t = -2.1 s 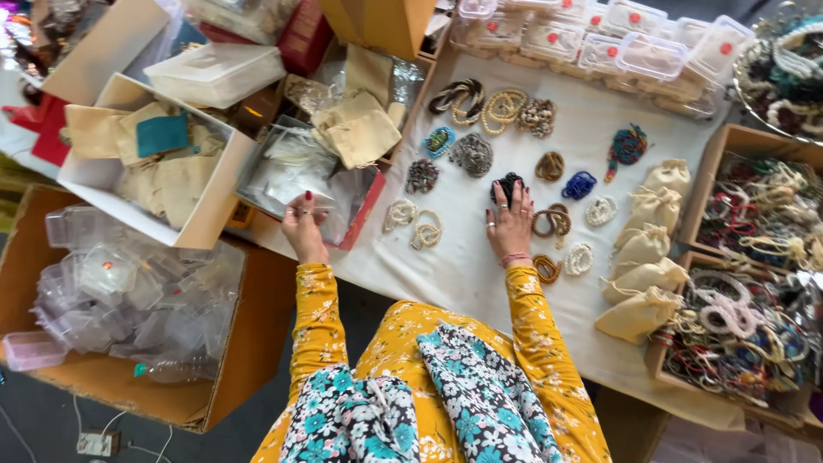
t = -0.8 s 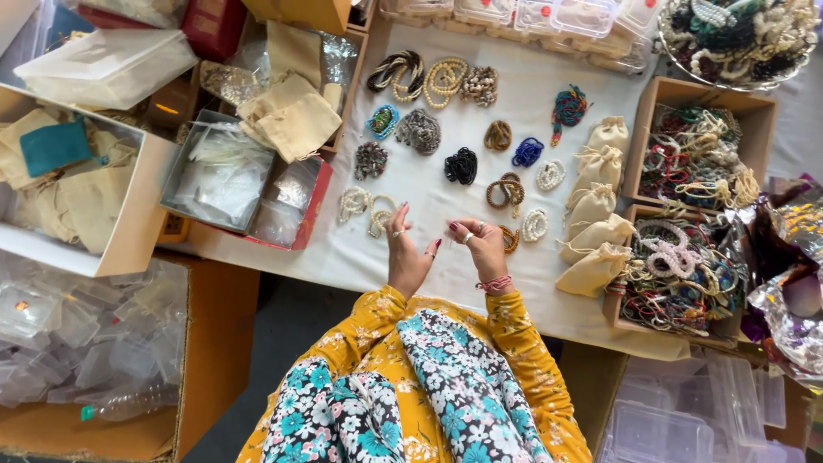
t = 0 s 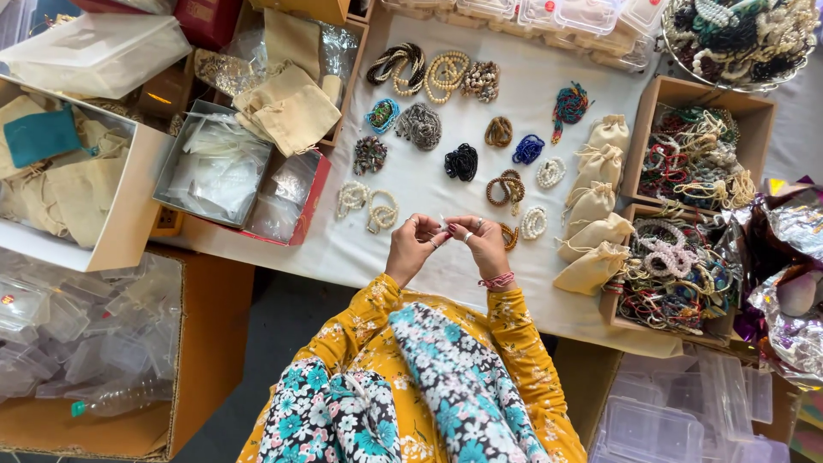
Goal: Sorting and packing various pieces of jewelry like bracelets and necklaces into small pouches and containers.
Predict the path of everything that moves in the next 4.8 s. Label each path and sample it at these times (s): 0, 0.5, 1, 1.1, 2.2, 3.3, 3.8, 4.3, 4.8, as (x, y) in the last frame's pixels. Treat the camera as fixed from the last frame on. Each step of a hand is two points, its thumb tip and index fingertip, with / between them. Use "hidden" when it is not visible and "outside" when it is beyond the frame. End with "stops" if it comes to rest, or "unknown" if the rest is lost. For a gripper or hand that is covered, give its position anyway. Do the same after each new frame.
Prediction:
small clear plastic bag: (441, 228) (445, 233) (445, 231) (440, 238) (434, 241) stops
amber bead bracelet: (509, 235) (509, 235) (509, 235) (509, 235) (509, 235) (491, 237) stops
left hand: (446, 235)/(435, 227) (441, 234)/(440, 231) (441, 238)/(435, 234) (440, 242)/(434, 235) (457, 255)/(437, 226) stops
right hand: (454, 227)/(447, 222) (453, 227)/(450, 222) (448, 237)/(445, 222) (447, 238)/(443, 231) (516, 225)/(517, 214) (487, 245)/(505, 231) (484, 246)/(507, 214) (486, 244)/(497, 235) (497, 239)/(501, 220)

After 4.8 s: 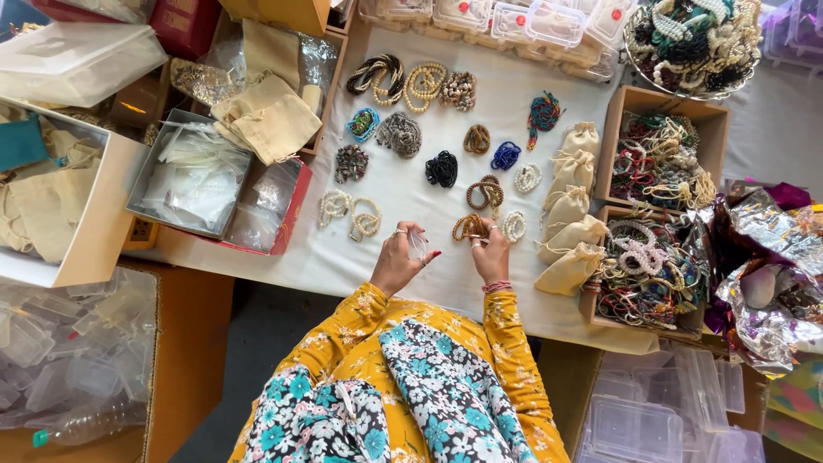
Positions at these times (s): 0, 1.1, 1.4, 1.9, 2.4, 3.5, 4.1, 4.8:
amber bead bracelet: (469, 229) (459, 226) (457, 232) (449, 230) (453, 236) (438, 243) (431, 244) (429, 246)
left hand: (438, 254)/(417, 231) (440, 256)/(420, 233) (439, 259)/(424, 237) (436, 258)/(422, 236) (435, 257)/(422, 234) (426, 252)/(423, 234) (434, 255)/(428, 229) (436, 258)/(430, 217)
right hand: (475, 237)/(478, 218) (457, 233)/(465, 224) (464, 233)/(464, 225) (444, 239)/(452, 213) (459, 230)/(459, 222) (436, 252)/(429, 236) (435, 245)/(435, 232) (429, 248)/(433, 238)

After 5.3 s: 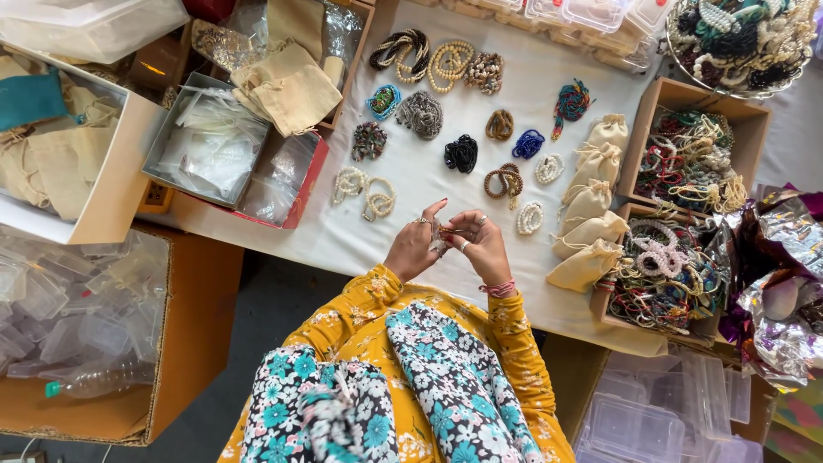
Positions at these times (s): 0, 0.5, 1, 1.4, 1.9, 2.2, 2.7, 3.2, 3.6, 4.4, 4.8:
amber bead bracelet: (445, 234) (444, 235) (443, 237) (442, 238) (432, 240) (435, 240) (436, 245) (436, 253) (435, 242) stops
left hand: (448, 246)/(441, 199) (443, 244)/(440, 197) (447, 251)/(431, 195) (443, 231)/(448, 227) (435, 220)/(446, 225) (433, 216)/(446, 229) (434, 218)/(451, 226) (437, 224)/(451, 230) (432, 214)/(447, 216) (436, 222)/(439, 224) (426, 217)/(434, 222)
right hand: (451, 238)/(454, 222) (441, 240)/(444, 231) (438, 242)/(440, 226) (456, 233)/(460, 213) (449, 238)/(451, 229) (446, 238)/(448, 219) (448, 239)/(448, 222) (448, 246)/(446, 241) (449, 233)/(448, 229) stops

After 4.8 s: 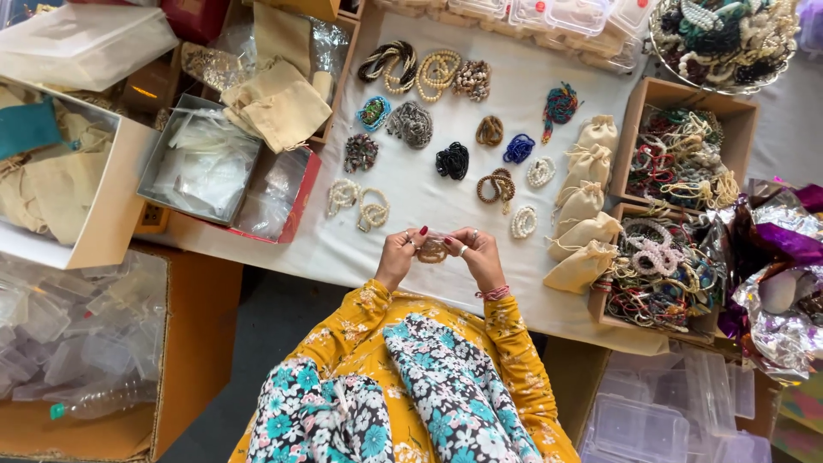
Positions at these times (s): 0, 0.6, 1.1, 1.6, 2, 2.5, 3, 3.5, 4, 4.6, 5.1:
small clear plastic bag: (433, 247) (465, 222) (460, 225) (462, 221) (460, 226) (459, 227) (466, 229) (474, 244) (475, 245) (485, 243) (471, 255)
amber bead bracelet: (432, 251) (464, 222) (459, 225) (461, 222) (458, 226) (458, 228) (465, 229) (473, 244) (473, 245) (483, 242) (469, 255)
small cream drawstring pouch: hidden hidden hidden hidden hidden hidden (219, 51) (435, 193) (434, 250) (441, 228) (439, 231)
bunch of flat beige cloth pouches: (279, 107) (279, 107) (270, 100) (279, 87) (285, 96) (286, 105) (285, 125) stops
left hand: (424, 230)/(432, 236) (319, 155)/(302, 141) (286, 125)/(292, 101) (319, 132)/(328, 115) (278, 114)/(258, 98) (261, 93)/(250, 92) (200, 55)/(194, 61) (418, 201)/(414, 196) (411, 247)/(418, 239) (442, 243)/(439, 234) (450, 244)/(445, 234)
right hand: (449, 240)/(447, 238) (479, 229)/(476, 224) (476, 232)/(474, 231) (478, 228)/(475, 226) (476, 233)/(473, 231) (476, 235)/(471, 232) (484, 235)/(479, 233) (490, 248)/(485, 248) (490, 256)/(491, 255) (499, 252)/(499, 248) (482, 260)/(478, 242)

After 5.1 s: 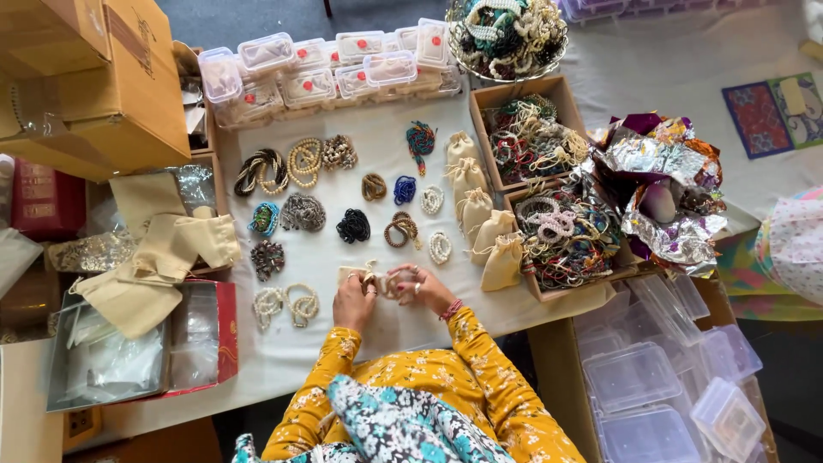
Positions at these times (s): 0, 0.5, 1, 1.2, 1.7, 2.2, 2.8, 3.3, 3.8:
right hand: (400, 283)/(391, 271) (391, 290)/(385, 279) (393, 282)/(392, 274) (388, 292)/(391, 283) (391, 286)/(394, 276) (395, 276)/(397, 271) (386, 284)/(389, 271) (384, 287)/(383, 285) (391, 280)/(383, 272)

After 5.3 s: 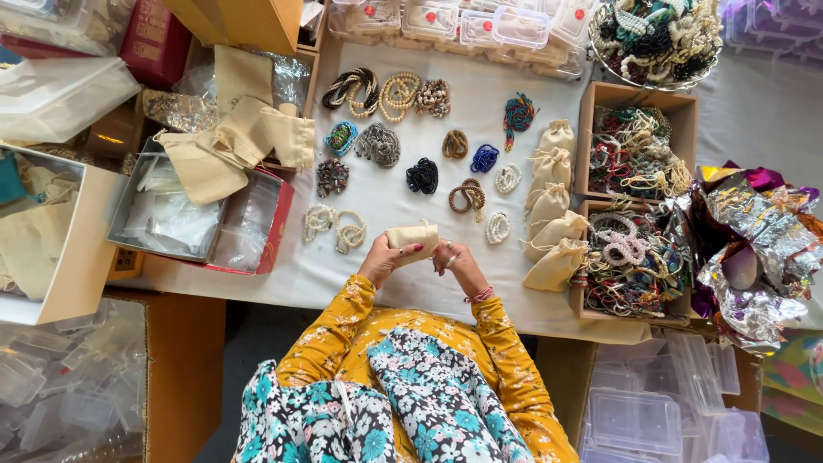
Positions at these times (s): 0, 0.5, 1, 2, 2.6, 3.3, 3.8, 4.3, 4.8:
small cream drawstring pouch: (413, 242) (419, 254) (416, 253) (483, 242) (554, 215) (559, 99) (553, 104) stops
left hand: (417, 246)/(412, 231) (414, 234)/(418, 238) (381, 227)/(390, 225) (389, 234)/(405, 236) (390, 233)/(405, 234) (387, 238)/(401, 242) (388, 240)/(401, 243) (398, 248)/(406, 248) (277, 206)/(276, 199)
right hand: (435, 247)/(427, 253) (428, 253)/(434, 232) (455, 245)/(455, 241) (484, 252)/(493, 238) (562, 221)/(576, 210) (577, 91)/(579, 87) (537, 108)/(549, 93) (424, 243)/(422, 235) (443, 228)/(438, 223)

